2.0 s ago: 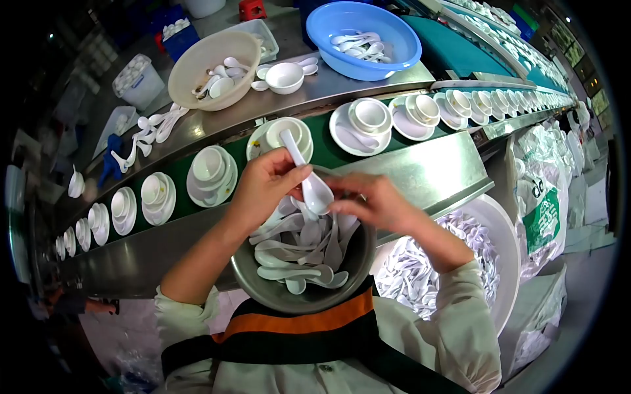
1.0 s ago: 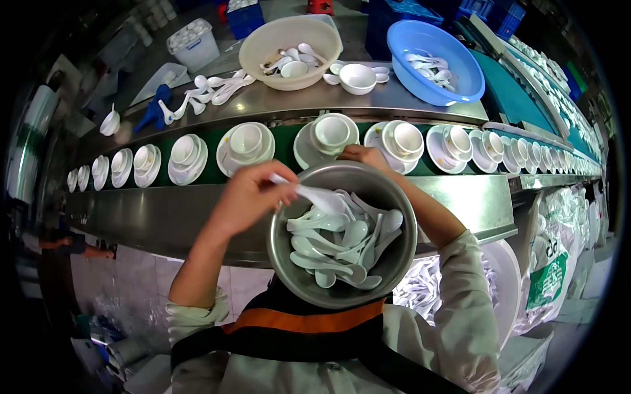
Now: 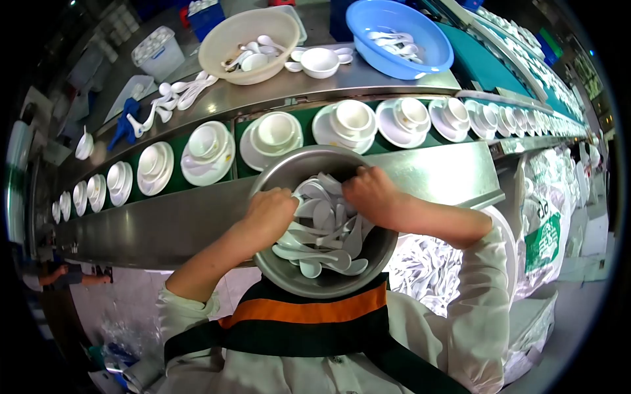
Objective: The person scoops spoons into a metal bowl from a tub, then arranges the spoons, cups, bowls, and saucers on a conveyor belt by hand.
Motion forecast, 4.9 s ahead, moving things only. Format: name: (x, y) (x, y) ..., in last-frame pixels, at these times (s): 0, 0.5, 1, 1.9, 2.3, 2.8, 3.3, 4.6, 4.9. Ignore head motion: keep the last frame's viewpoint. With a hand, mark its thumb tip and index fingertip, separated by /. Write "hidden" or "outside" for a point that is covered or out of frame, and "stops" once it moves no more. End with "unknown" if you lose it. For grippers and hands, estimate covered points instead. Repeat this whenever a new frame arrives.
white soup spoon: hidden (267, 131) (255, 165) hidden hidden hidden hidden hidden hidden
left hand: (291, 219)/(287, 212) (261, 145)/(258, 150) (253, 159)/(247, 160) (282, 196)/(279, 190) (268, 147)/(265, 149) (296, 220)/(289, 204) (307, 167)/(302, 162) (345, 196)/(346, 192) (375, 153)/(368, 148)
right hand: (364, 200)/(360, 195) (383, 140)/(384, 139) (351, 142)/(358, 140) (407, 132)/(408, 125) (372, 142)/(372, 132) (412, 148)/(412, 148) (368, 139)/(381, 134) (400, 137)/(405, 139) (398, 155)/(393, 147)

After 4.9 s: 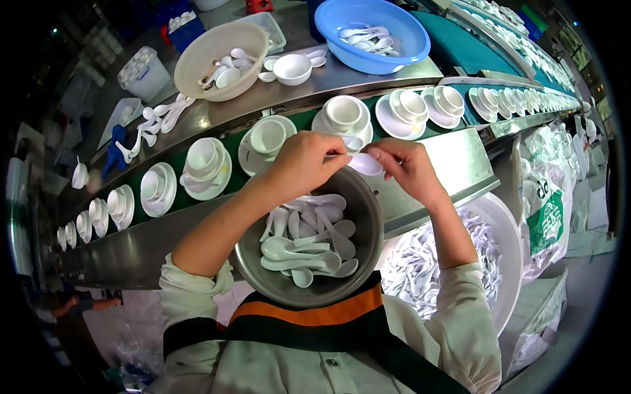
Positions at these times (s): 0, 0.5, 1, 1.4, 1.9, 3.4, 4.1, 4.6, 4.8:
white soup spoon: (361, 163) (379, 142) hidden hidden hidden hidden hidden hidden hidden
white soup spoon: hidden hidden hidden hidden hidden hidden (314, 202) (349, 146) (374, 132)
white soup spoon: hidden hidden hidden hidden hidden hidden (310, 218) (342, 168) (317, 163)
left hand: (347, 158)/(340, 154) (324, 148)/(317, 144) (305, 189)/(301, 182) (312, 263)/(330, 238) (314, 164)/(315, 157) (320, 225)/(315, 219) (300, 186)/(299, 193) (317, 130)/(314, 138) (296, 130)/(293, 141)
right hand: (372, 158)/(367, 149) (386, 139)/(388, 142) (333, 187)/(336, 174) (360, 146)/(367, 146) (332, 204)/(329, 183) (375, 140)/(376, 130) (379, 137)/(379, 141) (366, 145)/(358, 138) (391, 135)/(388, 138)

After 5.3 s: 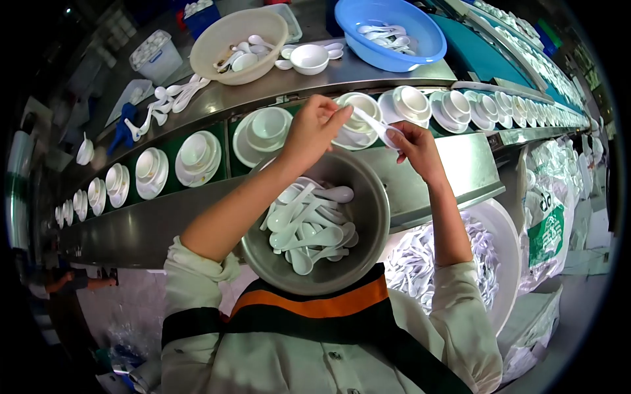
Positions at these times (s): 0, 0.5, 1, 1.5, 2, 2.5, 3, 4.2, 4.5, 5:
white soup spoon: hidden hidden hidden hidden (256, 132) (236, 135) hidden hidden hidden hidden
white soup spoon: hidden hidden hidden hidden hidden hidden hidden (284, 209) (335, 177) hidden
left hand: (348, 109)/(342, 116) (316, 230)/(318, 226) (307, 250)/(309, 244) (297, 203)/(297, 191) (236, 119)/(235, 106) (241, 122)/(234, 126) (273, 192)/(258, 189) (299, 198)/(292, 192) (340, 151)/(334, 157) (327, 216)/(343, 206)
right hand: (390, 134)/(387, 133) (361, 139)/(358, 132) (316, 185)/(303, 176) (306, 197)/(294, 182) (362, 130)/(364, 126) (321, 200)/(308, 198) (362, 137)/(366, 136) (341, 145)/(341, 129) (342, 169)/(341, 148) (348, 132)/(359, 144)

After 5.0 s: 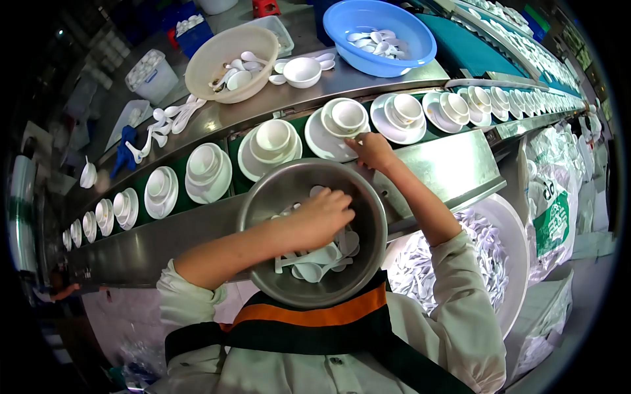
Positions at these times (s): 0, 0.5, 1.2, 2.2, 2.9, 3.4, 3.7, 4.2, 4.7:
white soup spoon: hidden (315, 238) (263, 132) (280, 145) (283, 147) hidden hidden hidden hidden
white soup spoon: hidden hidden hidden hidden hidden hidden (333, 251) (358, 132) (420, 126)
white soup spoon: hidden hidden hidden hidden hidden hidden (332, 241) (334, 134) hidden
left hand: (331, 229)/(346, 218) (304, 250)/(303, 239) (271, 117)/(274, 124) (285, 126)/(287, 129) (291, 133)/(282, 128) (321, 260)/(321, 246) (316, 260)/(316, 248) (346, 145)/(340, 142) (351, 120)/(350, 122)
right hand: (346, 143)/(358, 153) (343, 233)/(330, 217) (378, 149)/(369, 139) (361, 154)/(361, 136) (354, 241)/(355, 231) (350, 228)/(342, 211) (361, 215)/(353, 202) (383, 120)/(370, 121) (430, 125)/(429, 128)

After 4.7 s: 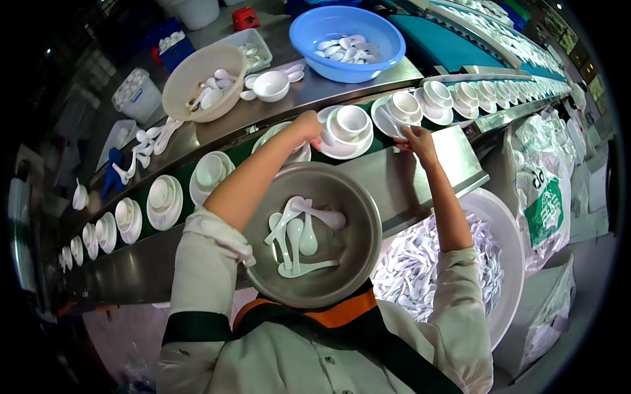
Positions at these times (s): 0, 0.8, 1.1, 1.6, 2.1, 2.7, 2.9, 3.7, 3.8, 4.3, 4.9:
white soup spoon: (325, 217) (308, 162) (366, 132) hidden hidden hidden hidden hidden hidden hidden hidden
white soup spoon: hidden hidden hidden (322, 198) (373, 136) hidden hidden hidden hidden hidden hidden
white soup spoon: hidden hidden hidden (309, 176) (304, 176) (376, 129) (357, 134) hidden hidden hidden hidden
white soup spoon: hidden hidden hidden (280, 239) (280, 239) (290, 254) (292, 235) (306, 130) (322, 119) (361, 132) (400, 124)
white soup spoon: hidden hidden hidden (294, 226) (294, 226) (298, 221) (289, 238) (315, 141) (332, 123) (387, 126) hidden
left hand: (320, 130)/(320, 132) (299, 214)/(272, 209) (312, 226)/(304, 208) (329, 186)/(327, 177) (321, 182)/(323, 173) (296, 246)/(309, 229) (281, 243)/(281, 239) (326, 133)/(327, 132) (340, 120)/(338, 123) (365, 120)/(361, 130) (306, 122)/(306, 117)
right hand: (402, 127)/(402, 130) (330, 176)/(334, 170) (373, 137)/(377, 136) (353, 186)/(342, 175) (375, 140)/(388, 135) (385, 133)/(394, 133) (329, 182)/(327, 170) (376, 138)/(385, 136) (364, 134)/(369, 130) (387, 126)/(388, 129) (406, 123)/(403, 131)

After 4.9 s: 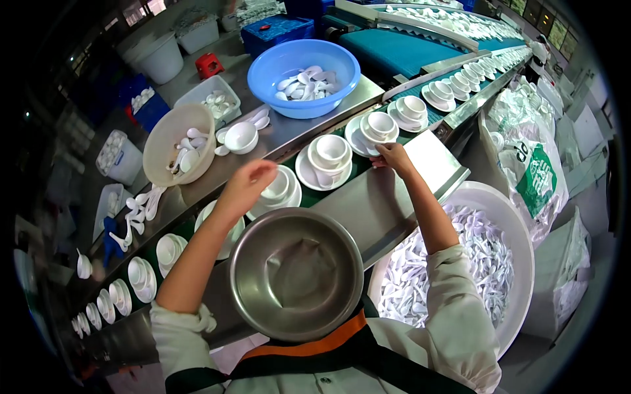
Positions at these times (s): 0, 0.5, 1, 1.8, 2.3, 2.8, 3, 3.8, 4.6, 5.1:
round metal bowl: (297, 274) (334, 294) (430, 273) (416, 272) (450, 294) (215, 322) (196, 315) stops
white saucer: hidden hidden hidden hidden (243, 208) (243, 208) (243, 208) (197, 243) (164, 237) (153, 200)
stacked cup, bowl and saucer: hidden hidden hidden hidden (243, 202) (243, 202) (243, 202) (193, 240) (163, 254) (146, 267)
left hand: (275, 173)/(276, 167) (276, 298)/(284, 289) (408, 265)/(411, 239) (416, 275)/(412, 264) (402, 296)/(400, 301) (183, 326)/(192, 323) (156, 280)/(169, 276) (150, 263)/(154, 264) (137, 276)/(141, 280) (115, 280)/(122, 282)
right hand: (375, 144)/(375, 151) (383, 304)/(389, 281) (448, 323)/(466, 318) (415, 285)/(415, 279) (459, 296)/(452, 282) (242, 201)/(238, 197) (226, 215)/(227, 209) (176, 231)/(176, 225) (139, 243)/(140, 240) (128, 214)/(132, 210)

